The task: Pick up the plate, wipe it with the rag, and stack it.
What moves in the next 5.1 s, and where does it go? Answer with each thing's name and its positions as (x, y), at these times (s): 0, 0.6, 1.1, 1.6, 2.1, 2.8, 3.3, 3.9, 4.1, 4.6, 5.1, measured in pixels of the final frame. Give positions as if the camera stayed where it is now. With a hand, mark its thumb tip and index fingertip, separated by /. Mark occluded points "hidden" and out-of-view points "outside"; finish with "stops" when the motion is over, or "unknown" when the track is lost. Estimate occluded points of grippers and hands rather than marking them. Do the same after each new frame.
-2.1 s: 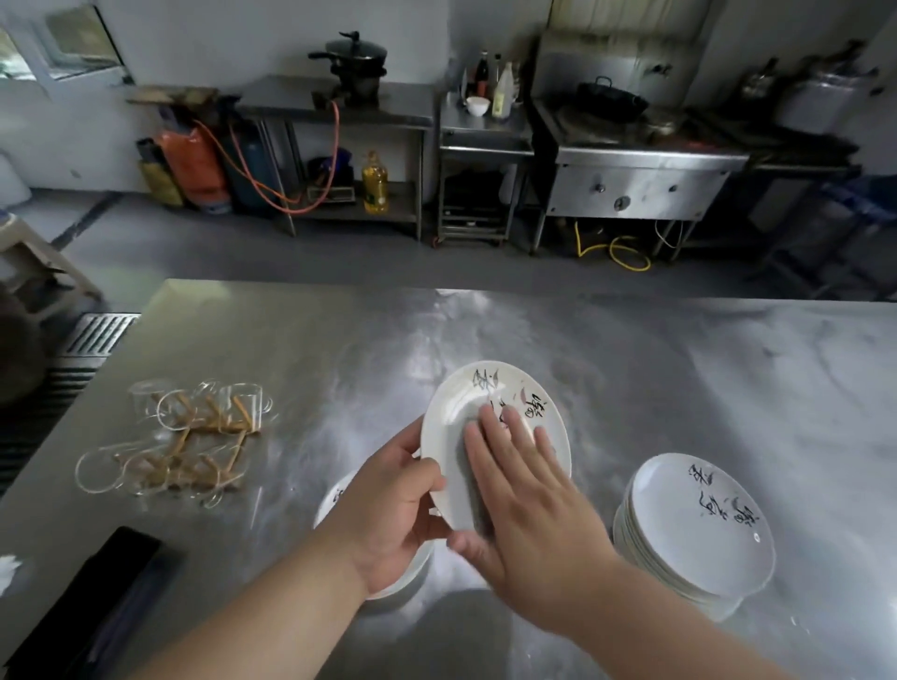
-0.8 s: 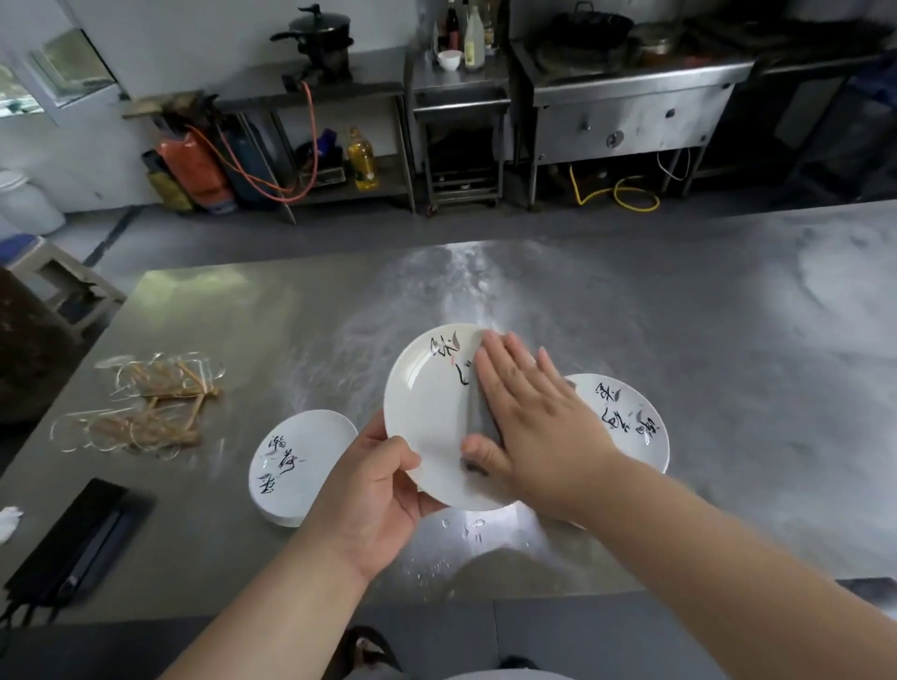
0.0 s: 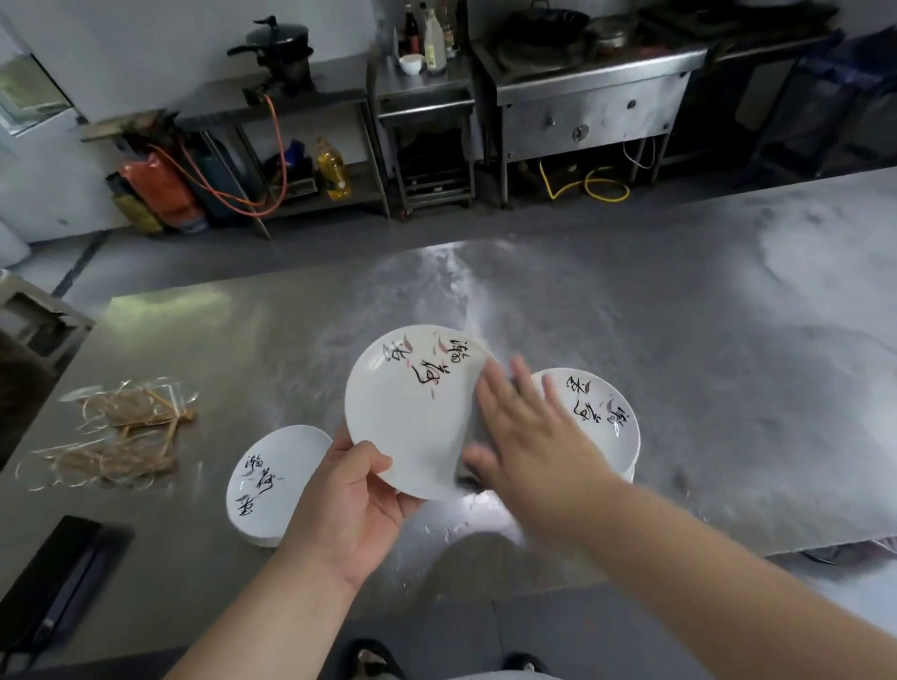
white plate with black calligraphy: (428, 412) (466, 458) (443, 414) (443, 410) (427, 390) (441, 426) (439, 403) (449, 426) (455, 419) (404, 412) (417, 392)
gray rag: (479, 435) (447, 408) (472, 375) (483, 369) (481, 384) (493, 425) (484, 371) (479, 387) (489, 396) (444, 464) (460, 397)
left hand: (400, 462)/(400, 401) (396, 396)/(429, 392) (368, 365)/(392, 355) (391, 359)/(410, 372) (365, 360)/(384, 363) (380, 380)/(397, 387) (371, 364)/(391, 361) (376, 382)/(397, 382) (386, 385)/(423, 423) (404, 394)/(436, 377) (379, 369)/(412, 360)
right hand: (467, 443)/(480, 374) (418, 378)/(401, 311) (446, 320)/(485, 332) (454, 323)/(490, 333) (486, 336)/(508, 362) (497, 371)/(519, 403) (472, 327)/(496, 347) (476, 337)/(492, 359) (500, 355)/(502, 372) (421, 395)/(426, 335) (449, 336)/(455, 284)

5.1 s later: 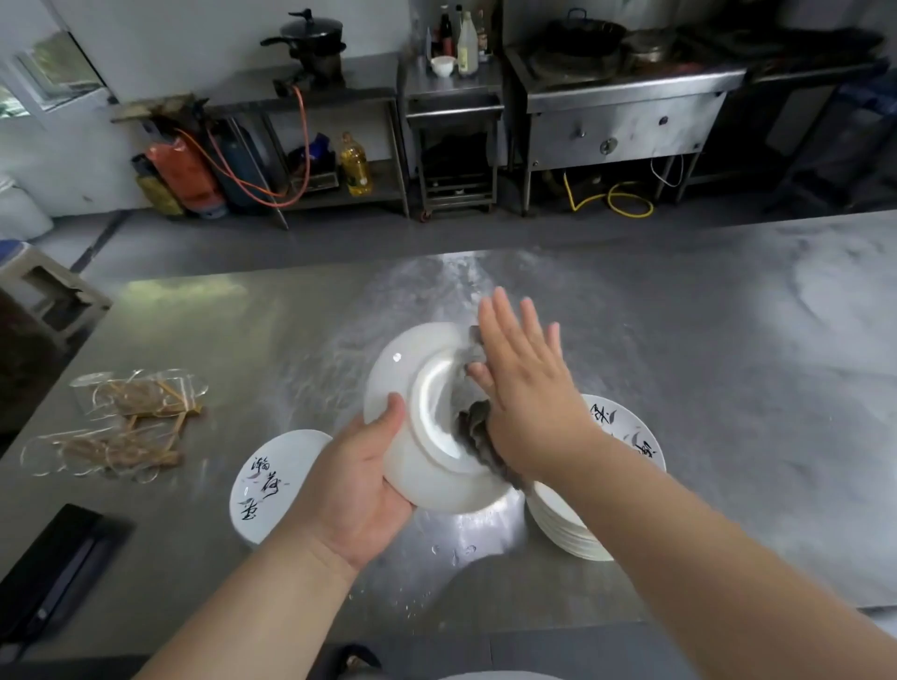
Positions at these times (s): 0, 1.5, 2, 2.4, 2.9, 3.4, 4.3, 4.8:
white plate with black calligraphy: (443, 418) (482, 480) (482, 427) (474, 423) (490, 398) (487, 365) (603, 417) (590, 460)
gray rag: (486, 425) (533, 479) (550, 423) (527, 453) (554, 389) (543, 391) (700, 495) (668, 482)
left hand: (407, 392)/(439, 382) (445, 431)/(470, 432) (439, 400)/(464, 386) (433, 396)/(455, 380) (431, 371)/(466, 359) (432, 349)/(483, 346) (537, 343)/(560, 380) (534, 427)/(516, 422)
right hand: (481, 360)/(490, 304) (547, 393)/(544, 438) (544, 334)/(572, 383) (565, 374)/(550, 411) (542, 302)/(570, 344) (588, 318)/(572, 346) (698, 406)/(665, 455) (660, 468)/(663, 456)

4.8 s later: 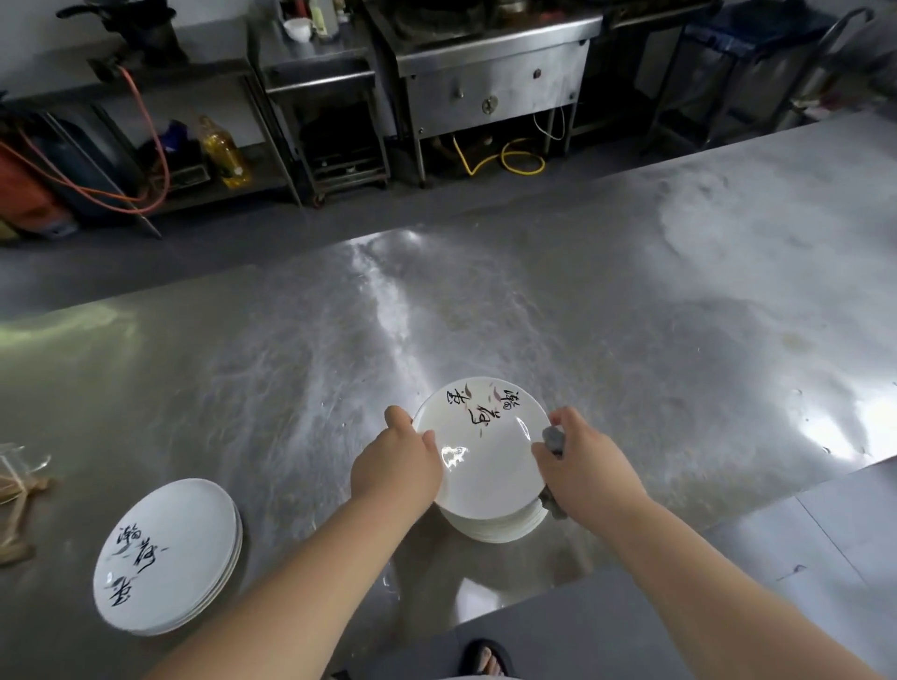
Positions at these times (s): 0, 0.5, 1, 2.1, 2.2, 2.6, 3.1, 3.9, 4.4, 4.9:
white plate with black calligraphy: (165, 554) (165, 554) (154, 555) (35, 467) (33, 480) (48, 462) (54, 506) (20, 498) (18, 477) (63, 536)
gray rag: (554, 456) (546, 425) (231, 523) (49, 449) (43, 462) outside (80, 420) (30, 535) (65, 467) (27, 443)
left hand: (422, 427)/(404, 426) (431, 423)/(411, 429) (101, 553)/(79, 572) outside outside outside outside outside outside outside/(4, 477)
right hand: (544, 444)/(547, 430) (527, 431)/(551, 428) (211, 525)/(231, 519) outside/(3, 483) outside/(9, 472) outside outside/(4, 404) outside/(29, 466) outside/(86, 390) (27, 464)/(24, 368)

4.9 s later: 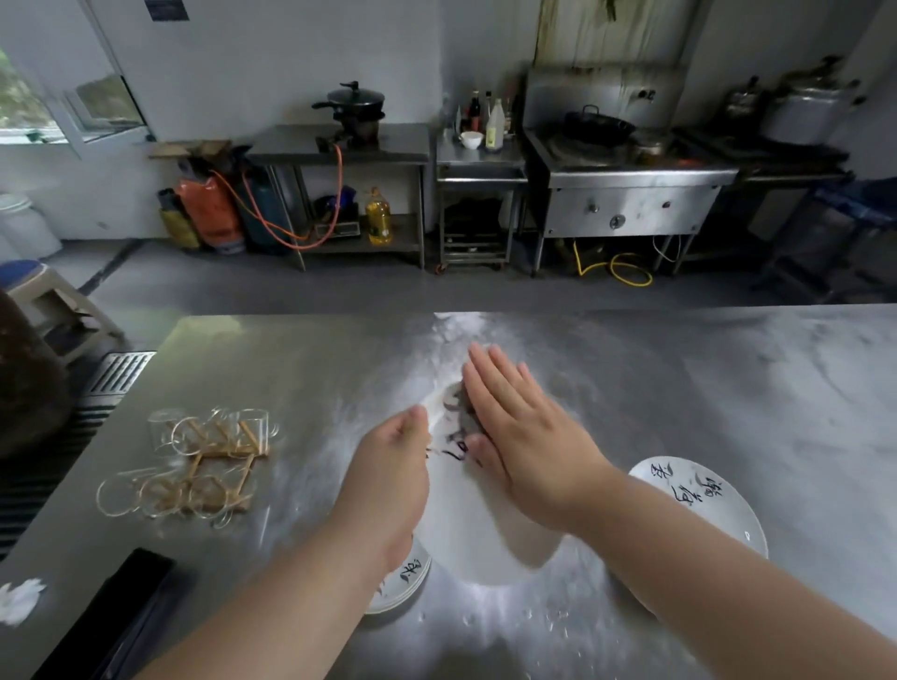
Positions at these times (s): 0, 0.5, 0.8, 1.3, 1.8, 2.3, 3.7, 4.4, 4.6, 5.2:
white plate with black calligraphy: (486, 484) (477, 500) (451, 458) (456, 444) (449, 487) (456, 478) (461, 513) (469, 439) (453, 451) (453, 433)
gray rag: (464, 411) (475, 399) (527, 432) (535, 432) (520, 439) (528, 445) (509, 441) (544, 407) (528, 440) (469, 446)
left hand: (415, 400)/(451, 430) (424, 405)/(467, 410) (378, 394)/(415, 389) (388, 416)/(418, 405) (401, 399)/(426, 416) (396, 407)/(421, 424) (428, 431)/(434, 439) (385, 401)/(458, 448) (418, 422)/(424, 415) (417, 403)/(447, 392)
right hand: (470, 426)/(467, 360) (457, 408)/(475, 396) (507, 410)/(517, 404) (516, 407)/(521, 407) (499, 430)/(519, 438) (503, 431)/(513, 443) (491, 441)/(511, 456) (526, 391)/(513, 389) (547, 396)/(512, 419) (464, 453)/(468, 384)

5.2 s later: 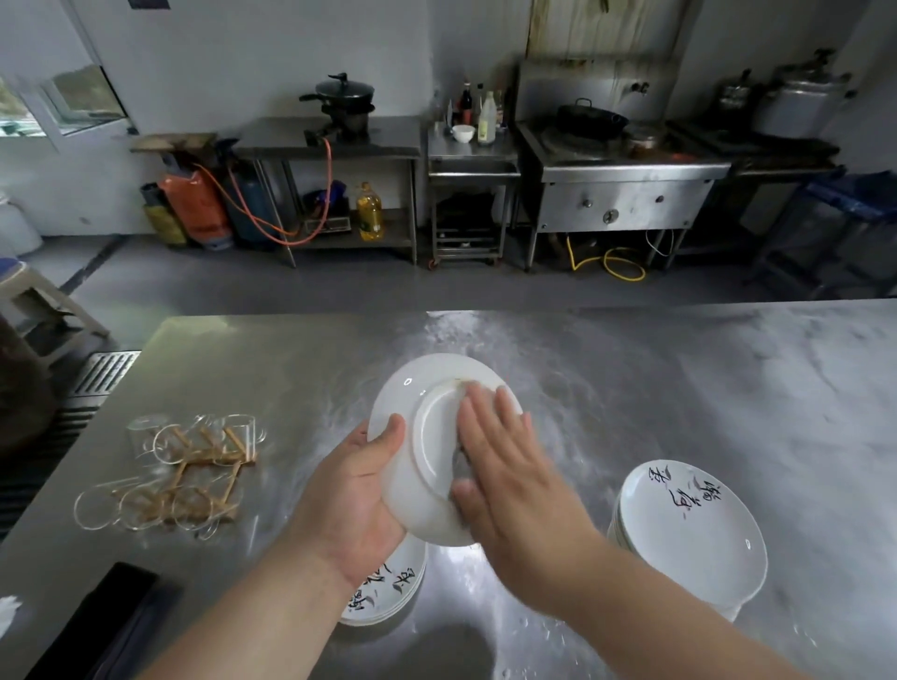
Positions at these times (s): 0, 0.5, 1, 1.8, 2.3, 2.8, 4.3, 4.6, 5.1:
white plate with black calligraphy: (447, 449) (453, 455) (472, 495) (472, 438) (496, 454) (572, 473) (615, 466) (632, 477) (729, 500)
gray rag: (464, 463) (481, 444) (461, 391) (543, 414) (576, 436) (635, 417) (693, 441) (737, 520) (857, 573)
left hand: (409, 418)/(440, 404) (414, 419)/(452, 407) (438, 435)/(464, 422) (434, 415)/(460, 398) (461, 421)/(490, 412) (549, 457)/(550, 442) (601, 444)/(588, 427) (628, 458)/(620, 450) (679, 420)/(690, 459)
right hand: (458, 471)/(462, 395) (443, 478)/(450, 403) (451, 383)/(476, 404) (540, 358)/(555, 406) (574, 377)/(586, 425) (617, 376)/(634, 422) (689, 400)/(701, 439) (721, 451)/(722, 498) (821, 475)/(805, 523)

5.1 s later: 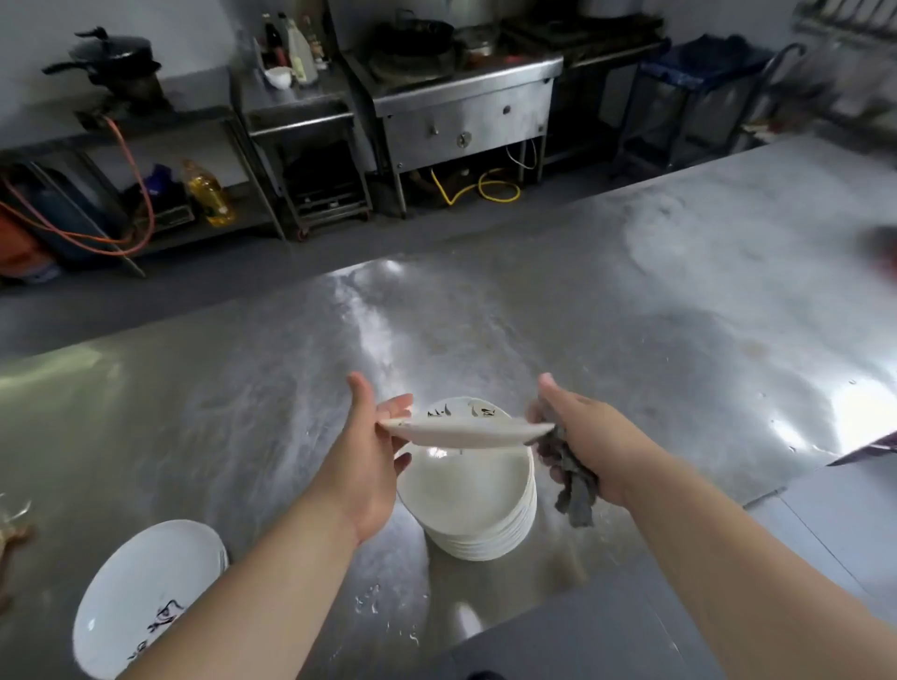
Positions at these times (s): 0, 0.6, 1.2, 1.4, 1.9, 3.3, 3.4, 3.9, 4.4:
white plate with black calligraphy: (467, 430) (462, 459) (476, 455) stops
white plate with black calligraphy: (149, 600) (149, 600) (149, 600) (149, 600) (126, 592) (99, 504) (120, 492) (201, 496) (232, 490)
gray rag: (568, 470) (522, 440) (314, 455) (228, 530) (215, 561) (44, 492) (70, 550) (191, 577) (253, 513)
left hand: (362, 374)/(427, 400) (401, 438)/(384, 446) (207, 507)/(187, 528) (95, 585)/(74, 600) (64, 604)/(34, 637) outside/(59, 465) outside/(78, 466) (62, 503)/(141, 476) (100, 496)/(163, 470)
right hand: (534, 382)/(528, 433) (508, 444)/(521, 425) (299, 462)/(318, 454) (211, 540)/(232, 533) (193, 559)/(207, 556) outside/(28, 444) outside/(3, 553) outside/(148, 559) (224, 629)/(243, 470)

